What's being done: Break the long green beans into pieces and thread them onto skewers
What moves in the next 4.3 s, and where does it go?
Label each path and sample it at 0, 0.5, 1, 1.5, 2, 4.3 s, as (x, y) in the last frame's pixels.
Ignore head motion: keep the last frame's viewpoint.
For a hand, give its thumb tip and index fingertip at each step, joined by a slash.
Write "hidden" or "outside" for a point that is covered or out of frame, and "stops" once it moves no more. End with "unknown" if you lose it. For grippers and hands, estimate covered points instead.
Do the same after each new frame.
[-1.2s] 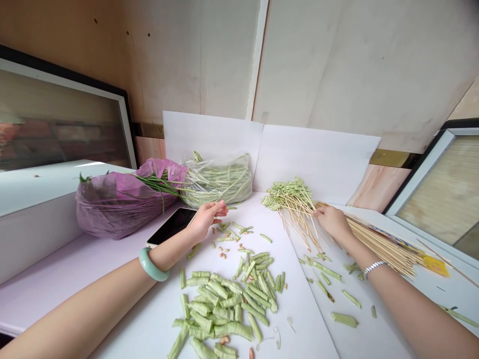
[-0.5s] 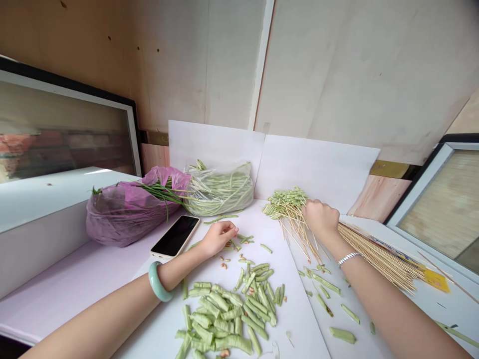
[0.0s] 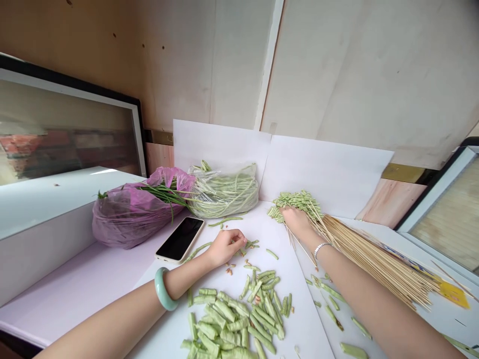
left hand: (248, 239)/(245, 246) (247, 240)/(246, 246) (264, 248)/(266, 252) (313, 223)/(336, 231) (313, 219)/(327, 229) (301, 219)/(307, 225)
right hand: (280, 218)/(279, 211) (291, 223)/(288, 218) (326, 240)/(309, 235) (304, 246)/(300, 236) (313, 247)/(305, 241) (362, 233)/(362, 231)

